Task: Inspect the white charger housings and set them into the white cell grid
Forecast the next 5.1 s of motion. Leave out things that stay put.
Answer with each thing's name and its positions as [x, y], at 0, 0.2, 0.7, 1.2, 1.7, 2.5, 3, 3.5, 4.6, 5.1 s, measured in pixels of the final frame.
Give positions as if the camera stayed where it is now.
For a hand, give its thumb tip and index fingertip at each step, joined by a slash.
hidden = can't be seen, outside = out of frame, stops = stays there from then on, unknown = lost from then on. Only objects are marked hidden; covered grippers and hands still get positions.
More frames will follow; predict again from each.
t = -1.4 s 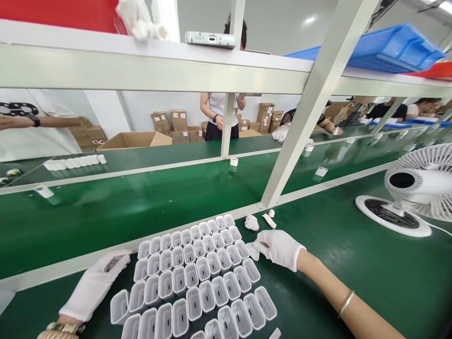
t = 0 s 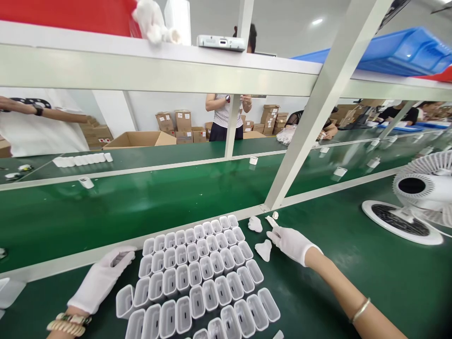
white charger housing: [125, 300] [125, 300] [125, 300] [125, 300] [125, 300] [125, 300] [125, 300] [127, 303] [98, 259] [124, 298]
charger circuit module with white top: [2, 253] [2, 253] [2, 253] [2, 253] [2, 253] [2, 253] [2, 253] [2, 253] [97, 242] hidden
left hand: [133, 256]/[132, 258] [133, 256]/[134, 255] [135, 254]/[135, 254] [135, 254]/[135, 254] [136, 253]/[136, 254] [136, 253]/[136, 254] [142, 252]/[143, 253] [150, 320]/[152, 275] [135, 254]/[143, 226] [144, 287]/[167, 250]

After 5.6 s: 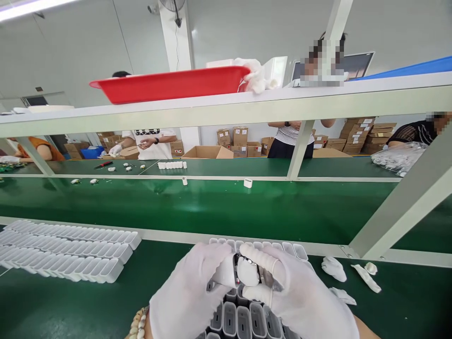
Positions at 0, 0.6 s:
right hand: [243, 290]/[231, 261] [231, 297]/[232, 268]

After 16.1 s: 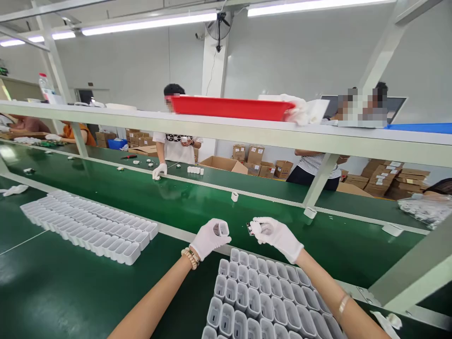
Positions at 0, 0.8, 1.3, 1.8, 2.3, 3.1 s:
white charger housing: [222, 229] [252, 272] [254, 275] [250, 271] [249, 267] [275, 308]
charger circuit module with white top: hidden [281, 279] [275, 280] [264, 273] [259, 268] hidden
left hand: [228, 240]/[226, 229] [248, 284]/[262, 259] [243, 278]/[262, 277] [238, 275]/[257, 264] [249, 275]/[259, 252] [287, 329]/[295, 300]

